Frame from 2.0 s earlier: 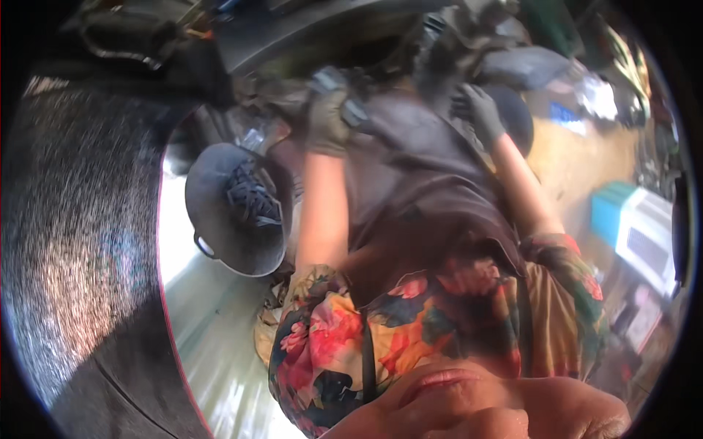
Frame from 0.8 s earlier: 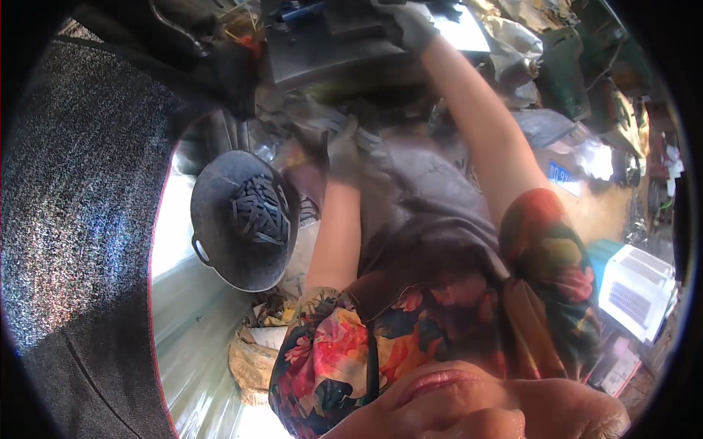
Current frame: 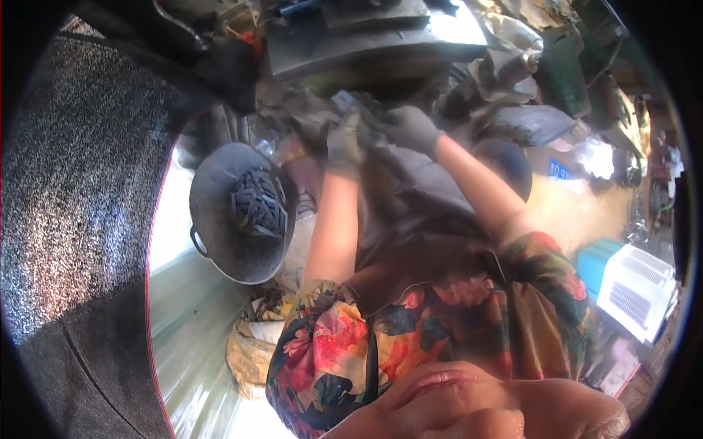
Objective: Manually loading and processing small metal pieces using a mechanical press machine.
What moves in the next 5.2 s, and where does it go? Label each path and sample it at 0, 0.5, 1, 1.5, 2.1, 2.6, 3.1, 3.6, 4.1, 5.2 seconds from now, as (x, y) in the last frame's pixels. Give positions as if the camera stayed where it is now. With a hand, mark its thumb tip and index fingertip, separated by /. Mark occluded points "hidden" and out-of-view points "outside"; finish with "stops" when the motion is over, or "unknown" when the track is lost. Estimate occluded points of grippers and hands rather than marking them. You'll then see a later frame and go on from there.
small bunch of metal strips: (354, 109) (351, 114) (341, 119) (352, 114) (346, 112) (351, 120) (371, 111) (347, 101) (347, 110) (355, 99)
left hand: (359, 109)/(361, 96) (352, 102)/(352, 91) (338, 106)/(338, 96) (355, 104)/(352, 92) (356, 106)/(356, 94) (345, 109)/(351, 96) (373, 113)/(375, 94) (358, 104)/(354, 92) (365, 113)/(366, 93) (358, 105)/(365, 94)
right hand: (378, 127)/(385, 129) (403, 13)/(396, 15) (398, 1)/(391, 2) (445, 85)/(431, 88) outside (511, 167)/(497, 166) (398, 122)/(398, 129) (392, 18)/(388, 25) (385, 36)/(383, 33) (416, 24)/(410, 26)

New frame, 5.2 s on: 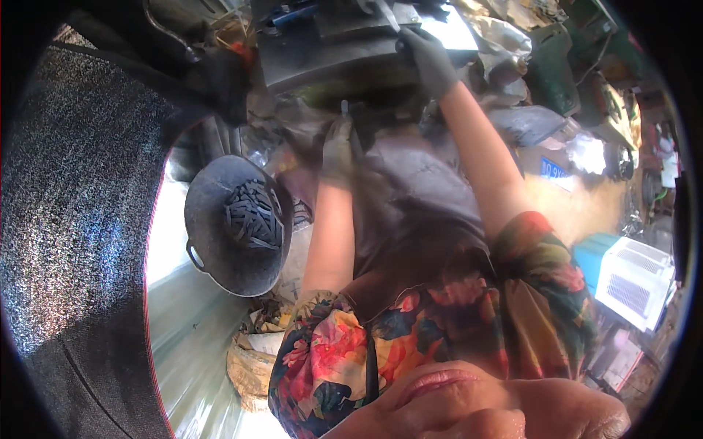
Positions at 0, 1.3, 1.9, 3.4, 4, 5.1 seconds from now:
small bunch of metal strips: (345, 110) (348, 110) (343, 112) (333, 163) (385, 132) (392, 123)
brown oil squeeze bottle: hidden hidden hidden (535, 94) (508, 87) (451, 42)
left hand: (349, 116)/(355, 105) (349, 111)/(360, 102) (345, 113)/(356, 105) (323, 141)/(332, 136) (385, 132)/(396, 134) (384, 127)/(401, 134)
right hand: (403, 31)/(396, 34) (440, 82)/(426, 84) (422, 48)/(409, 51) (500, 82)/(522, 81) (525, 85)/(507, 75) (436, 25)/(440, 32)

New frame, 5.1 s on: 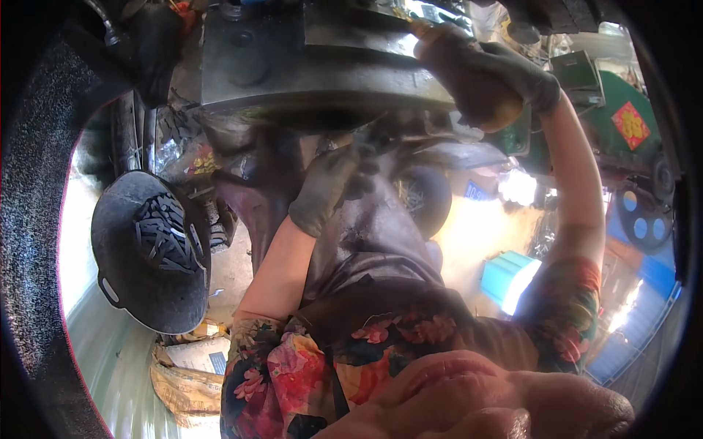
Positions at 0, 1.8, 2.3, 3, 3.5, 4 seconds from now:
left hand: (358, 148)/(370, 154) (296, 169)/(306, 161) (192, 230)/(190, 217) (260, 189)/(212, 200) (245, 172)/(234, 173) (231, 211)/(217, 211)
right hand: (465, 57)/(455, 59) (461, 104)/(468, 102) (472, 121)/(472, 114) (459, 152)/(449, 144) (444, 150)/(439, 141) (437, 147)/(431, 138)

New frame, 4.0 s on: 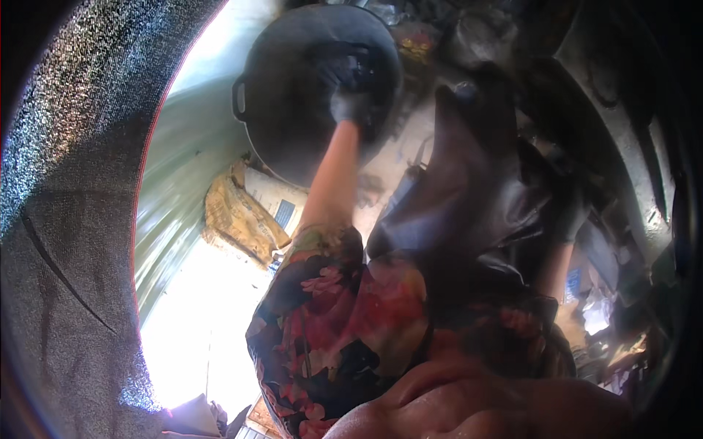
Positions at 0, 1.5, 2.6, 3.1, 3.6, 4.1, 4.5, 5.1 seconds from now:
large bunch of metal strips: hidden hidden (312, 99) (334, 77) (339, 78) (341, 81) (342, 84) (344, 89)
left hand: (364, 94)/(352, 87) (363, 87)/(359, 84) (326, 95)/(322, 87) (330, 63)/(328, 58) (369, 67)/(369, 59) unknown

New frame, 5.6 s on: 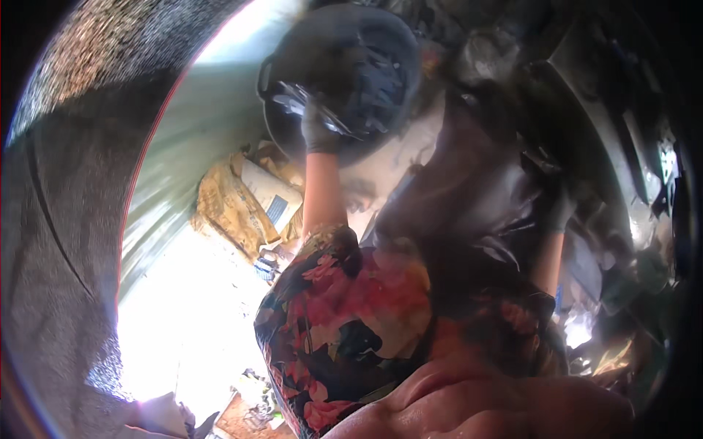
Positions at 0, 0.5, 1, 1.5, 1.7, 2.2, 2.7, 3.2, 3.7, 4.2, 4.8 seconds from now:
large bunch of metal strips: (312, 110) (437, 202) (480, 232) (473, 242) (478, 233) (475, 233) (482, 248) (485, 272) (475, 256) (494, 269) (515, 238)
left hand: (310, 100)/(318, 96) (443, 208)/(489, 156) (483, 230)/(509, 223) (473, 247)/(500, 217) (484, 243)/(504, 219) (475, 241)/(498, 212) (484, 259)/(512, 238) (479, 264)/(504, 228) (491, 240)/(510, 222) (505, 272)/(508, 246) (518, 257)/(537, 246)
right hand: (561, 180)/(559, 172) (524, 163)/(509, 131) (511, 242)/(525, 225) unknown

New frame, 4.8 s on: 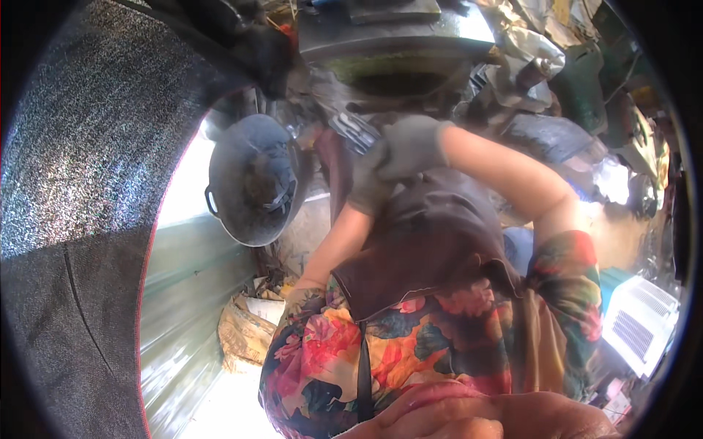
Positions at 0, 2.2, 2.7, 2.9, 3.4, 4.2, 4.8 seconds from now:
large bunch of metal strips: (362, 137) (313, 42) (365, 102) (366, 107) (358, 100) (370, 99) (368, 96)
flat metal strip: hidden hidden (388, 96) (399, 34) (387, 0) hidden hidden
left hand: (380, 143)/(393, 127) (313, 42)/(315, 29) (372, 102)/(388, 88) (366, 105)/(375, 92) (358, 99)/(367, 90) (368, 98)/(380, 84) (369, 96)/(376, 82)
right hand: (386, 172)/(400, 161) (329, 7)/(324, 8) (377, 60)/(382, 60) (432, 43)/(427, 48) (394, 9)/(389, 13) (369, 73)/(378, 73) (425, 15)/(420, 20)

